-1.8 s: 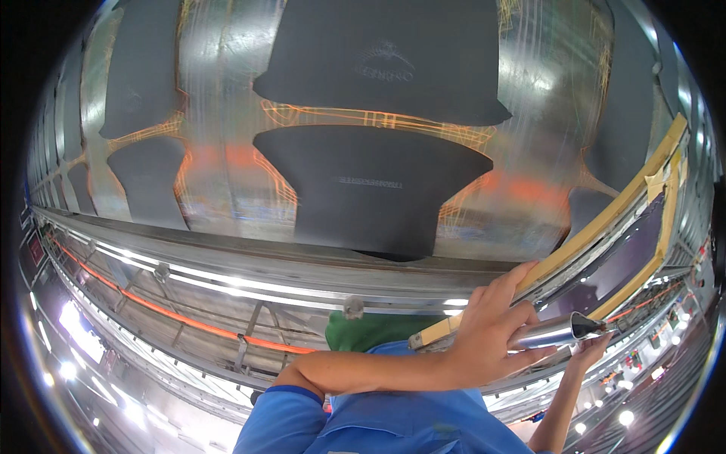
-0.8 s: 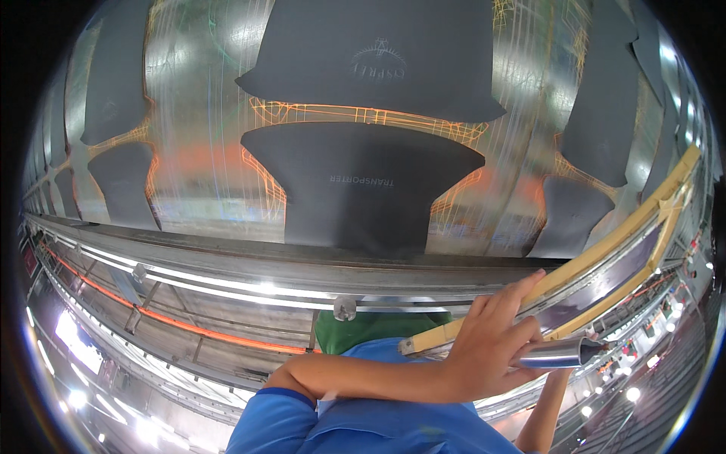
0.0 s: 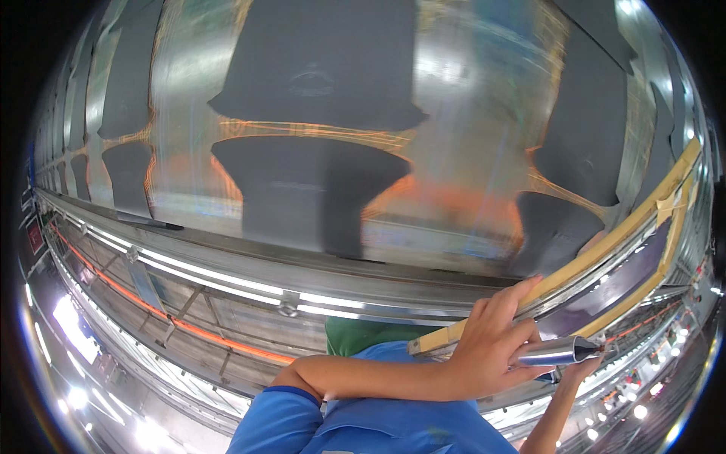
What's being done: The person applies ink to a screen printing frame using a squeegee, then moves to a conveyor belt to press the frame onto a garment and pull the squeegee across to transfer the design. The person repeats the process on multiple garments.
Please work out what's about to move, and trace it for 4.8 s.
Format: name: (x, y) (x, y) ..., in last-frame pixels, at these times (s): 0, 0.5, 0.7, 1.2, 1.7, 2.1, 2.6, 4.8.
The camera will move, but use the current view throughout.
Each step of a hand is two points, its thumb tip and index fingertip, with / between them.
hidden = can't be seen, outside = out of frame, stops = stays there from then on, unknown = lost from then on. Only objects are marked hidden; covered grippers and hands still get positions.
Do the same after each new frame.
yellow-taped screen printing frame: (607, 286) (589, 289) (575, 289) (558, 286) (412, 255) (339, 255) (230, 214) (70, 143)
metal-handled squeegee: (556, 352) (506, 360) (479, 362) (410, 370) (151, 293) (134, 281) (84, 246) (66, 172)
right hand: (607, 344)/(600, 337) (590, 356)/(581, 345) (588, 358)/(578, 352) (580, 364)/(578, 356) (501, 381)/(500, 362) (457, 386)/(463, 369) (406, 390)/(412, 370) (71, 150)/(75, 145)

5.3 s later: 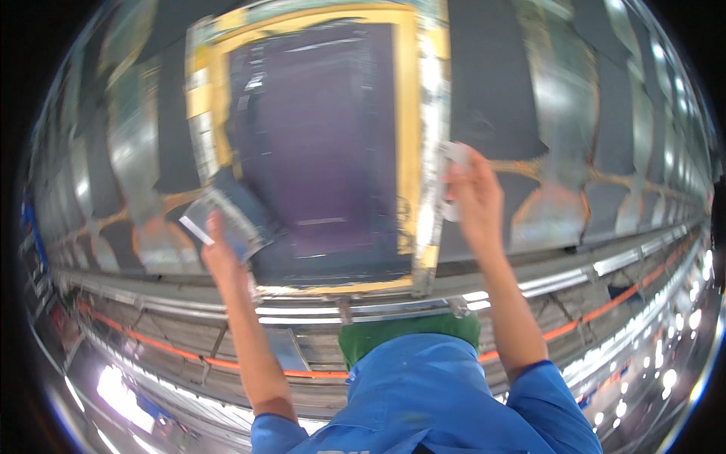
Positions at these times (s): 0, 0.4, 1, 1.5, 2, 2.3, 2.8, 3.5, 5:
yellow-taped screen printing frame: (318, 148) (323, 150) (320, 153) (327, 150) (327, 161) (327, 161) (324, 157) (289, 156) (285, 157)
metal-handled squeegee: (227, 221) (244, 214) (244, 215) (235, 222) (229, 227) (229, 227) (230, 228) (203, 237) (204, 239)
wooden toothpick: hidden hidden hidden (403, 106) (383, 108) (382, 109) (397, 107) (477, 131) (468, 129)
left hand: (209, 218)/(218, 213) (222, 215)/(234, 209) (222, 220)/(233, 211) (207, 230)/(217, 220) (200, 235)/(207, 225) (200, 235)/(207, 225) (201, 235)/(209, 226) (184, 240)/(185, 233) (183, 244)/(183, 234)
right hand: (454, 165)/(460, 146) (212, 85)/(223, 75) outside (413, 108)/(415, 105) (396, 116)/(398, 112) (396, 115)/(398, 112) (407, 117)/(407, 110) (482, 143)/(484, 135) (475, 140)/(476, 133)

